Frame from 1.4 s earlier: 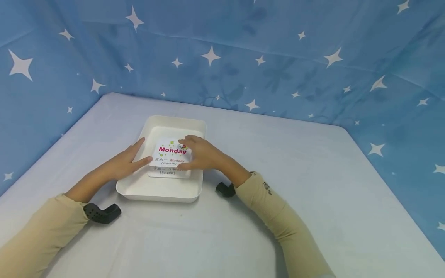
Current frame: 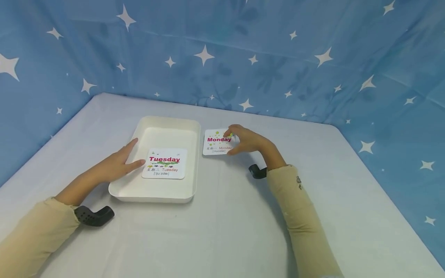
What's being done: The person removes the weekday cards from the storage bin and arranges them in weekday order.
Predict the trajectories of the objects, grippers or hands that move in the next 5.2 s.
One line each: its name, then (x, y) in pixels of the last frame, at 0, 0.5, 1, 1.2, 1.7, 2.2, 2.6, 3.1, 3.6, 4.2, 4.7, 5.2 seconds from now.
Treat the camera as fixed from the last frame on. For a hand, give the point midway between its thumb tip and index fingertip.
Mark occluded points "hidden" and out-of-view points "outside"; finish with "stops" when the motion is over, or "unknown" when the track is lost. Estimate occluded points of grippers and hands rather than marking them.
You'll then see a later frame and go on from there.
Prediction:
right hand: (230, 147) (227, 150) (225, 154) (224, 154) (224, 154) (225, 154) (224, 154) (196, 135) (169, 159) (171, 160) (170, 164) (172, 164)

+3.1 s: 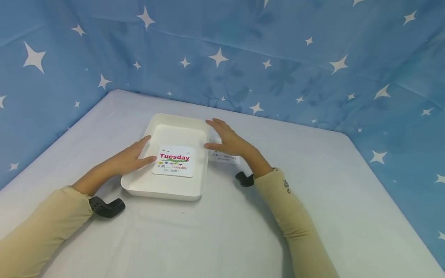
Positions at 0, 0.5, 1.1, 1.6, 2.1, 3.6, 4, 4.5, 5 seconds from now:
right hand: (208, 135) (180, 157) (182, 158) (181, 162) stops

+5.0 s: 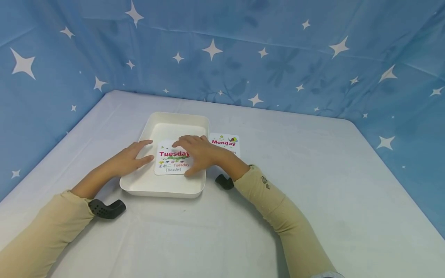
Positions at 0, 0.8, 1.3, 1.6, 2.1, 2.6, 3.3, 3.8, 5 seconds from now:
Tuesday flashcard: (175, 157) (176, 155) (176, 155) (173, 157) (170, 159) (172, 155) (222, 144) (254, 147) (258, 149)
right hand: (181, 161) (182, 149) (181, 149) (180, 153) (179, 158) (179, 156) (232, 150) (263, 153) (267, 152)

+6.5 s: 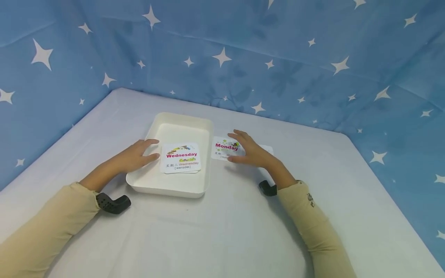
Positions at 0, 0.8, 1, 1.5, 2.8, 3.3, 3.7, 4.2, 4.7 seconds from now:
Wednesday flashcard: (181, 158) (181, 158) (181, 158) (180, 158) (238, 148) (273, 156) (288, 158) (294, 161) (294, 162)
right hand: (231, 147) (193, 150) (186, 155) (188, 158) (245, 157) (281, 163) (295, 165) (300, 168) (300, 168)

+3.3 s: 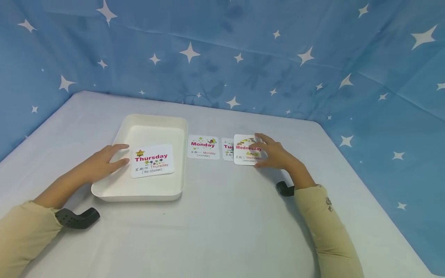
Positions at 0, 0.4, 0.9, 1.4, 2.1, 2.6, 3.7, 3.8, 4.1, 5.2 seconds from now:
Wednesday flashcard: (248, 150) (262, 150) (268, 152) stops
Thursday flashcard: (152, 161) (152, 161) (152, 161) (152, 161) (152, 161) (152, 161) (151, 153) (154, 149) (163, 145) (202, 170)
right hand: (257, 156) (270, 157) (275, 159) (275, 159) (261, 144) (167, 150) (156, 154) (159, 151) (170, 147) (207, 172)

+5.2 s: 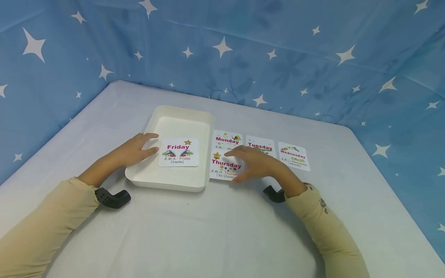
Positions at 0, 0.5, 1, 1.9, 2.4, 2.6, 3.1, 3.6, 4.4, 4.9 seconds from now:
Friday flashcard: (179, 152) (179, 152) (179, 152) (179, 152) (179, 152) (178, 153) (179, 152) (178, 151) (187, 145) (214, 149)
right hand: (232, 169) (230, 176) (230, 175) (204, 149) (184, 148) (183, 155) (186, 154) (185, 152) (198, 146) (224, 154)

